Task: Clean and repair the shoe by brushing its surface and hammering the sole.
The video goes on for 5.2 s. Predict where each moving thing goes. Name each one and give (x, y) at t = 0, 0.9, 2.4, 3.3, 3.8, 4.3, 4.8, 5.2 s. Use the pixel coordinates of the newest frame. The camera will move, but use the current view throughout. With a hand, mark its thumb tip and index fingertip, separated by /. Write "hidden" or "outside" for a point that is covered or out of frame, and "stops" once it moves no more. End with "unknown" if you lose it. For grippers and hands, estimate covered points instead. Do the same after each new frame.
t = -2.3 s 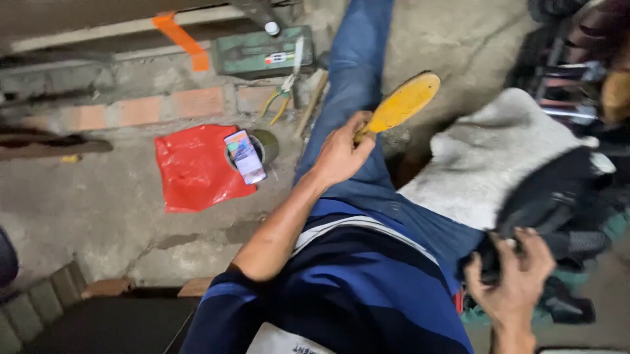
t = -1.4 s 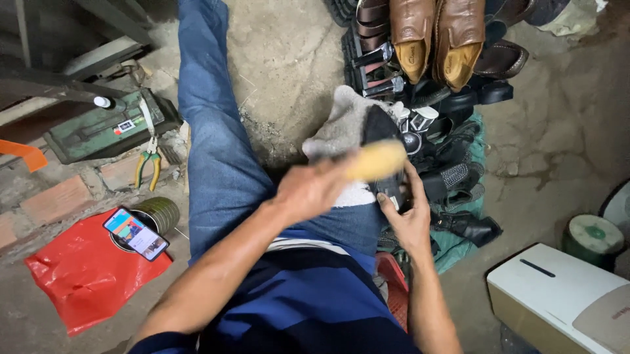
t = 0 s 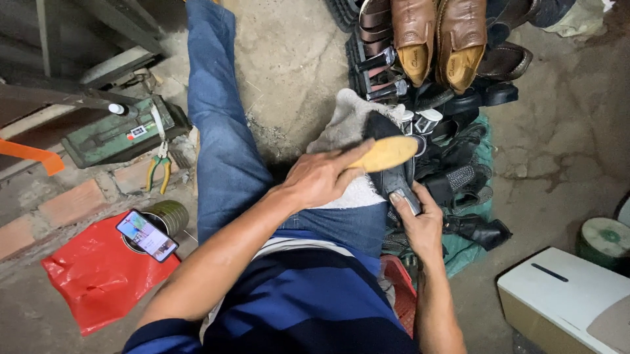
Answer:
yellow wooden shoe brush: (378, 155) (371, 133) (395, 210) (404, 173) (403, 175) (408, 161) (349, 162) (358, 162)
black pointed mule shoe: (391, 169) (390, 163) (433, 181) (439, 146) (453, 144) (450, 136) (461, 147) (452, 164)
left hand: (362, 167)/(372, 139) (355, 151)/(359, 125) (376, 225)/(391, 192) (400, 193)/(403, 154) (385, 199)/(390, 164) (397, 184)/(402, 150) (337, 184)/(338, 164) (350, 180)/(348, 154)
right hand: (393, 196)/(403, 182) (389, 185)/(414, 174) (491, 197)/(449, 144) (464, 154)/(431, 128) (490, 139)/(474, 117) (486, 139)/(466, 109) (520, 143)/(505, 117) (494, 173)/(503, 163)

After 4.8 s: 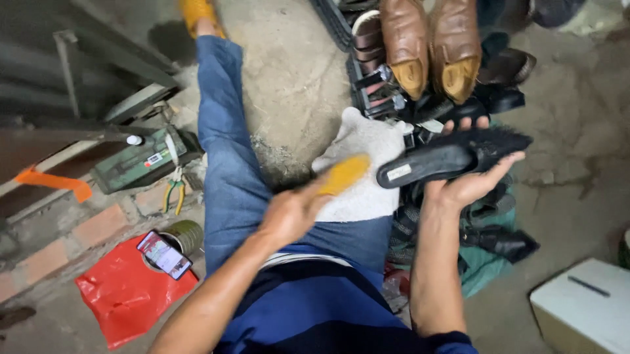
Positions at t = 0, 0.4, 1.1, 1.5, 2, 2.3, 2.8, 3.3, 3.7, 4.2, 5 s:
yellow wooden shoe brush: (339, 178) (347, 179) (396, 202) (336, 141) (368, 174) (350, 164) (344, 157) (339, 152) (341, 161) (335, 156) (321, 148)
black pointed mule shoe: (453, 159) (444, 176) (385, 166) (393, 178) (403, 181) (395, 183) (379, 165) (374, 161) (378, 163) (369, 156) (374, 137)
left hand: (327, 201)/(329, 181) (339, 196)/(337, 171) (372, 224)/(378, 201) (330, 172)/(332, 145) (345, 194)/(349, 172) (339, 188)/(341, 161) (334, 182)/(334, 152) (329, 179)/(325, 169) (329, 186)/(332, 159) (324, 179)/(325, 154) (308, 184)/(307, 149)
right hand: (512, 154)/(496, 127) (487, 185)/(496, 174) (409, 206)/(409, 195) (411, 208)/(419, 192) (417, 211)/(426, 195) (399, 226)/(419, 191) (373, 171)/(381, 155) (374, 171)/(380, 156) (375, 173)/(382, 157) (365, 165)/(375, 152) (376, 148)/(378, 131)

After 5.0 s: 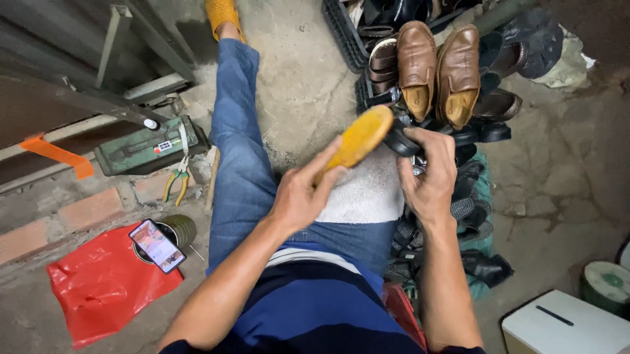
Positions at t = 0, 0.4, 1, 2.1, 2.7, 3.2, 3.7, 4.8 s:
yellow wooden shoe brush: (357, 141) (385, 172) (381, 177) (363, 148) (365, 162) (373, 172) (369, 157) (351, 156)
black pointed mule shoe: (401, 138) (385, 142) (387, 150) (399, 184) (391, 179) (383, 154) (385, 169) (398, 188)
left hand: (341, 174)/(344, 140) (363, 191)/(368, 165) (360, 195)/(369, 175) (348, 171)/(351, 147) (358, 181)/(356, 150) (364, 188)/(369, 159) (359, 173)/(361, 148) (340, 181)/(344, 149)
right hand: (400, 148)/(406, 132) (397, 170)/(410, 160) (399, 185)/(418, 181) (421, 217)/(424, 203) (408, 177)/(409, 164) (403, 172)/(391, 164) (412, 173)/(397, 171) (375, 208)/(375, 194)

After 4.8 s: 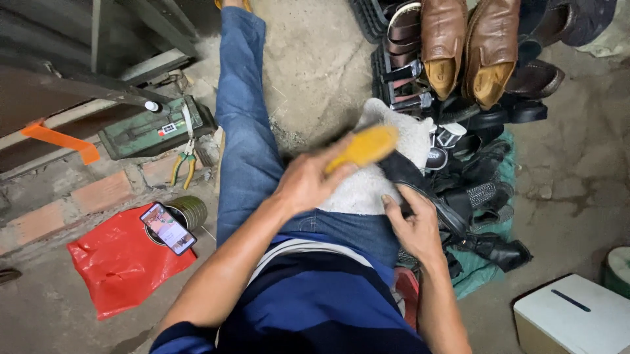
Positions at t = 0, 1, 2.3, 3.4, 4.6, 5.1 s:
yellow wooden shoe brush: (361, 149) (371, 153) (389, 163) (375, 190) (393, 191) (382, 172)
black pointed mule shoe: (413, 182) (398, 169) (419, 166) (414, 163) (432, 151) (419, 148)
left hand: (349, 177)/(354, 142) (359, 175)/(359, 138) (372, 182)/(380, 149) (364, 204)/(369, 174) (377, 213)/(384, 181) (388, 185)/(380, 137)
right hand: (387, 203)/(387, 188) (450, 157)/(416, 147) (412, 211)/(424, 185) (428, 170)/(431, 165) (466, 157)/(417, 130) (446, 156)/(419, 134)

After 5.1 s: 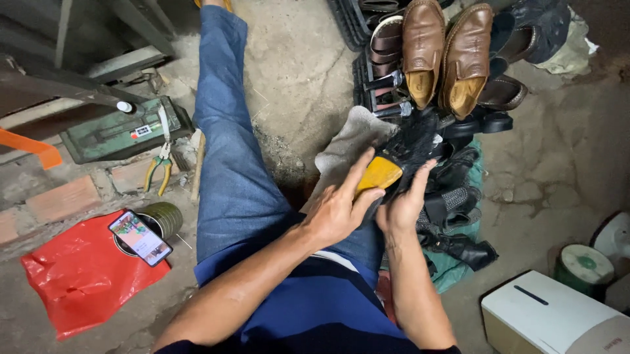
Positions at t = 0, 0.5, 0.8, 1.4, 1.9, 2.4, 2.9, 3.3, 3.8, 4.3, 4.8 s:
yellow wooden shoe brush: (374, 178) (387, 199) (390, 191) (400, 181) (362, 191) (339, 174) (389, 180) (379, 184) (382, 184) (405, 233) (392, 216)
black pointed mule shoe: (408, 154) (452, 157) (454, 155) (438, 156) (449, 164) (447, 159) (440, 194) (396, 189) (392, 192) (395, 195) (398, 223)
left hand: (380, 191)/(372, 144) (373, 220)/(384, 187) (375, 212)/(385, 177) (385, 206)/(395, 170) (351, 212)/(356, 185) (332, 195)/(335, 166) (380, 202)/(383, 169) (366, 204)/(371, 180) (370, 201)/(382, 177) (383, 248)/(400, 224) (379, 235)/(390, 197)
right hand: (433, 162)/(408, 141) (484, 159)/(452, 132) (489, 161)/(449, 130) (470, 166)/(437, 133) (494, 162)/(460, 133) (497, 163)/(475, 132) (461, 209)/(467, 198) (405, 219)/(413, 195) (403, 222)/(410, 197) (412, 239)/(417, 218) (406, 250)/(415, 226)

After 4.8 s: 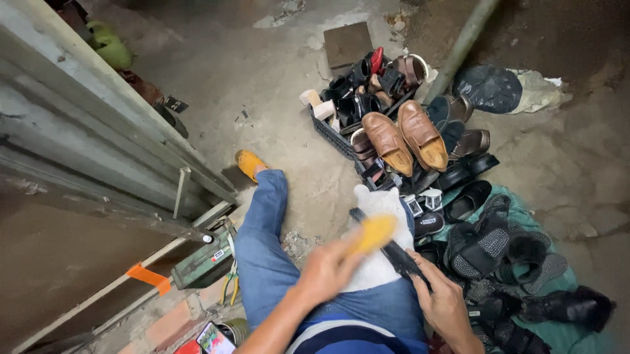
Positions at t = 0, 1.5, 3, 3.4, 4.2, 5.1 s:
yellow wooden shoe brush: (368, 238) (348, 216) (367, 230) (345, 211) (321, 203) (339, 213)
black pointed mule shoe: (396, 254) (377, 229) (389, 245) (390, 244) (380, 231) (388, 224)
left hand: (363, 255)/(362, 225) (345, 230)/(347, 207) (358, 246)/(359, 229) (342, 227)/(341, 215) (321, 219)/(317, 199) (337, 229)/(336, 209)
right hand: (414, 276)/(410, 252) (394, 244)/(387, 226) (407, 259)/(397, 245) (412, 257)/(404, 239) (398, 243)/(398, 228) (392, 236)/(394, 216)

